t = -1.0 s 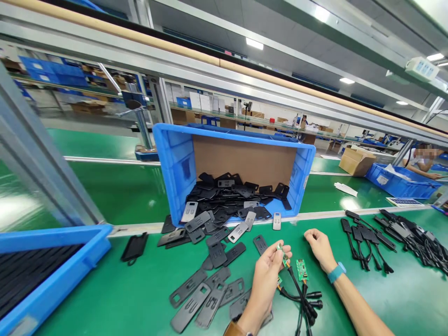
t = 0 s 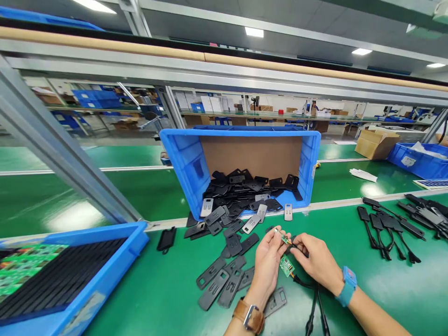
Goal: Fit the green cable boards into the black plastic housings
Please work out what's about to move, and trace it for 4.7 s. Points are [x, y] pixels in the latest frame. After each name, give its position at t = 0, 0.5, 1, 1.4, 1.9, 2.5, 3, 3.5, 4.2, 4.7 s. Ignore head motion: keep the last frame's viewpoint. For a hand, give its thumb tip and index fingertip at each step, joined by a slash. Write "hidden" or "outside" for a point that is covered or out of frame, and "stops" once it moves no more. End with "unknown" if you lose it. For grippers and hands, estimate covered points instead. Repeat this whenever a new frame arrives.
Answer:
green circuit board with black cables: [283, 237] [293, 235] [300, 226] [299, 228] [297, 231] [298, 230] [295, 233] [294, 235] [298, 239] [303, 232]
flat black housing cover: [249, 244] [249, 244] [249, 244] [249, 244] [262, 243] [281, 243] [282, 246] stops
flat black housing cover: [251, 224] [251, 224] [251, 224] [251, 224] [251, 224] [251, 224] [255, 224] [272, 227] hidden hidden
left hand: [281, 232]/[282, 228] [287, 235]/[296, 240] [288, 250]/[292, 237] [280, 243]/[280, 237] [249, 244]/[252, 238] [280, 243]/[280, 232] [252, 232]/[254, 219] [265, 227]/[271, 223] [265, 233]/[268, 228] [180, 245]/[173, 241]
right hand: [293, 249]/[294, 248] [302, 243]/[300, 245] [306, 235]/[304, 236] [304, 236]/[303, 238] [303, 239]/[301, 241] [305, 239]/[303, 240] [302, 241]/[300, 243] [301, 244]/[300, 246] [303, 242]/[304, 247] [308, 240]/[308, 240]

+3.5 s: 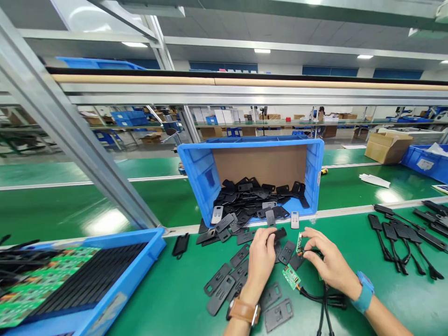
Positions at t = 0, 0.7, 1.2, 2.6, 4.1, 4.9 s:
green circuit board with black cables: [300, 243] [303, 247] [309, 240] [303, 240] [291, 244] [284, 247]
black plastic housing shell: [181, 245] [181, 245] hidden [292, 248] [292, 247] [287, 249]
left hand: [271, 234]/[277, 231] [271, 240]/[274, 235] [192, 250]/[187, 246] [286, 237]/[294, 234] [298, 247]/[297, 236] [291, 243]/[286, 237]
right hand: [306, 253]/[306, 254] [308, 251]/[310, 256] [314, 249]/[315, 248] [311, 250]/[308, 251] [302, 265]/[295, 263] [297, 261]/[303, 276]

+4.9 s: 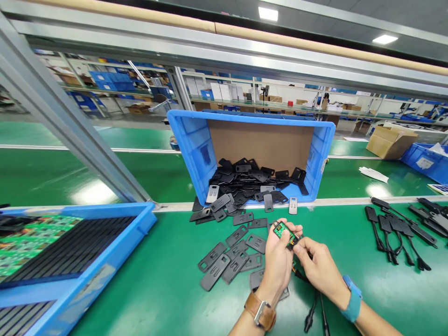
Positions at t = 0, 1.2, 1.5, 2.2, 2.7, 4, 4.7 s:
green circuit board with black cables: [283, 232] [288, 231] [271, 229] [281, 231] [287, 233] hidden hidden
black plastic housing shell: [284, 234] [290, 233] [271, 230] [282, 232] [291, 234] [297, 242] [302, 238]
flat black housing cover: [291, 245] [291, 245] [291, 245] [302, 237] [307, 234] [298, 242] [302, 237]
left hand: [290, 229]/[286, 223] [297, 230]/[294, 223] [276, 223]/[277, 217] [289, 228]/[289, 225] [302, 231]/[295, 227] [304, 236]/[304, 239] [311, 239]/[310, 234]
right hand: [295, 247]/[299, 261] [296, 243]/[302, 255] [306, 230]/[305, 238] [306, 243]/[309, 240] [314, 235]/[304, 229] [303, 258]/[292, 226] [305, 229]/[295, 233]

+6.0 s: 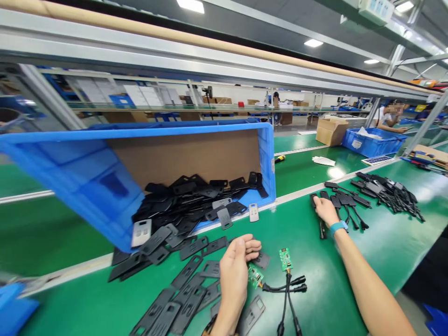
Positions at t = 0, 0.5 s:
right hand: [315, 194]/[313, 205] [281, 237]/[290, 241]

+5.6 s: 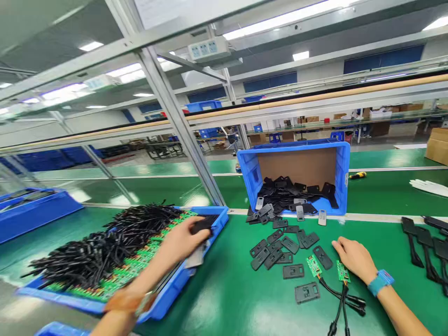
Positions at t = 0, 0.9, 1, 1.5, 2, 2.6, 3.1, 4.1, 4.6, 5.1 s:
green circuit board with black cables: [342, 272] [342, 272] [342, 272] [342, 262] [328, 247] [317, 246] [316, 241] [314, 236] [312, 235] [305, 240]
bunch of black housing shells: [199, 235] [239, 242] [238, 238] stops
black plastic housing shell: hidden hidden hidden [280, 242] [313, 247] [311, 236] [307, 241] [306, 242] [306, 241] [301, 240]
left hand: [205, 232]/[205, 223] [239, 249]/[229, 250] [242, 255]/[230, 253] [279, 236]/[281, 235] [315, 241]/[314, 243] [311, 233]/[314, 229] [319, 239]/[320, 240] [321, 244]/[319, 242] [319, 241]/[317, 237] [308, 234]/[313, 231]
right hand: [335, 242]/[342, 254] [336, 244]/[345, 256] [337, 243]/[345, 254] [339, 266]/[350, 257] [331, 245]/[334, 249] [321, 243]/[325, 249] [323, 236]/[325, 242] [321, 240]/[319, 242] [328, 237]/[330, 246] [342, 216]/[345, 218]

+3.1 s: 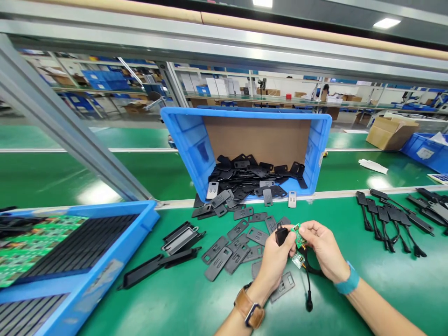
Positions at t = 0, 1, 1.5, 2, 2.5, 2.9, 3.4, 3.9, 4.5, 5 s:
green circuit board with black cables: [298, 237] [295, 231] [292, 230] [284, 238] [284, 229] [292, 232] [292, 234] stops
black plastic housing shell: [282, 235] [281, 236] [280, 235] [274, 235] [270, 232] [275, 233] [276, 234] [281, 237] [284, 237] [285, 238]
left hand: [297, 231]/[295, 229] [298, 236]/[295, 232] [296, 233]/[291, 227] [284, 227]/[286, 221] [280, 224]/[280, 219] [288, 228]/[288, 228] [287, 228]/[286, 236] [293, 233]/[288, 240] [286, 227]/[287, 230] [287, 229]/[289, 230]
right hand: [302, 227]/[301, 231] [299, 231]/[296, 234] [305, 226]/[307, 235] [311, 199]/[314, 201] [290, 243]/[289, 237] [294, 246]/[293, 246] [290, 249]/[292, 243] [292, 249]/[292, 250] [292, 248]/[291, 252] [289, 250]/[287, 250]

